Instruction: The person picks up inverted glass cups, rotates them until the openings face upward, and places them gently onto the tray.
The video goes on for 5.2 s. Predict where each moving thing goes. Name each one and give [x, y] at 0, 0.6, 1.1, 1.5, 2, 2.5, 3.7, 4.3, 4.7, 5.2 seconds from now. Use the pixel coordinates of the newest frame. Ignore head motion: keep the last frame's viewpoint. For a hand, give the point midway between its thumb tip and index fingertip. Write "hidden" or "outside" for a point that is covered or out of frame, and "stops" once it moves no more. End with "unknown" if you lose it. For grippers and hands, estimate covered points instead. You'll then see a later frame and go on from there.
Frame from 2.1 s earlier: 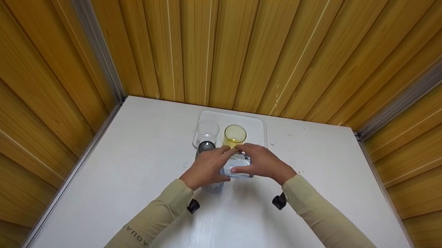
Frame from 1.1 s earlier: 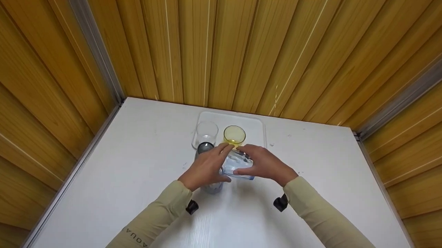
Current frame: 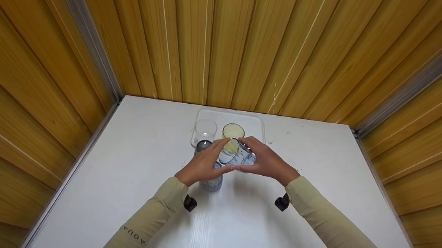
left hand: [237, 155] [237, 154] [237, 154] [240, 155] [241, 154] [240, 157] [238, 159] [239, 161] stops
right hand: [239, 156] [237, 156] [239, 157] [239, 156] [237, 156] [241, 155] [243, 153] [242, 161] [240, 165] [240, 167]

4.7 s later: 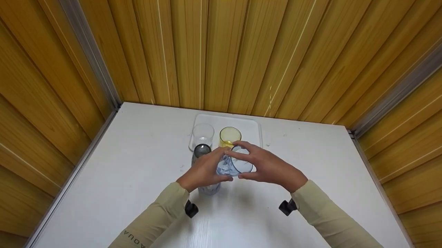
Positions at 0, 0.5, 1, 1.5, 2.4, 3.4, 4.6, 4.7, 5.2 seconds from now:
light blue glass cup: [235, 161] [236, 163] [243, 160] [248, 158] [255, 155] [257, 148] [253, 144] stops
left hand: [237, 167] [235, 166] [231, 170] [224, 176] [221, 179] stops
right hand: [236, 167] [237, 169] [244, 167] [248, 165] [254, 160] [256, 153] [252, 148] stops

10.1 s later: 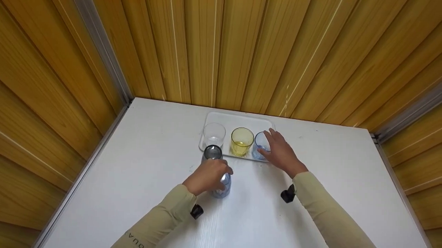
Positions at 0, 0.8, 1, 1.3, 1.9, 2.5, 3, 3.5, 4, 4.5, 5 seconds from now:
light blue glass cup: [221, 184] [221, 184] [221, 184] [223, 185] [227, 183] [230, 181] [234, 180] [239, 177] [243, 175] [245, 173] [248, 172]
left hand: [230, 184] [231, 184] [232, 183] [233, 184] [235, 181] [238, 179] [241, 176] [245, 174] [247, 171] stops
right hand: [265, 143] [266, 146] [266, 148] [267, 151] [263, 158] [258, 165] [254, 173] stops

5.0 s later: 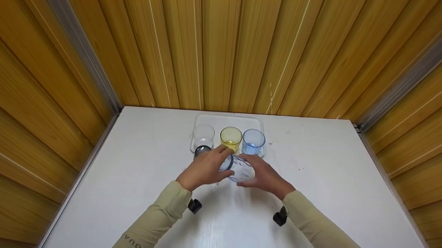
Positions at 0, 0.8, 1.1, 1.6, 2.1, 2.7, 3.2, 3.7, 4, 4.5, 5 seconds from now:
right hand: [241, 172] [242, 172] [241, 172] [241, 172] [241, 172] [242, 168] [245, 162] [246, 159] stops

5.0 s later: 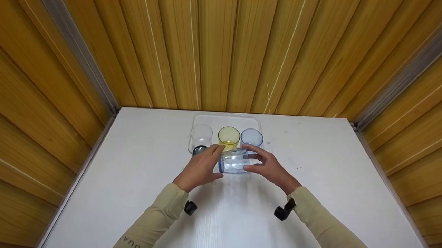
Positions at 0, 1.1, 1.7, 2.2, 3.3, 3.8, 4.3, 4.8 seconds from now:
light blue glass cup: [235, 161] [238, 159] [239, 157] [241, 156] [243, 153] [245, 149] [245, 146] [246, 141]
dark grey glass cup: [200, 152] [200, 152] [205, 164] [205, 163] [204, 166] [202, 166] stops
left hand: [228, 164] [217, 160] [214, 157] [214, 156] [212, 160] stops
right hand: [246, 158] [250, 156] [251, 155] [253, 154] [257, 150] [258, 147] [258, 144] [259, 141]

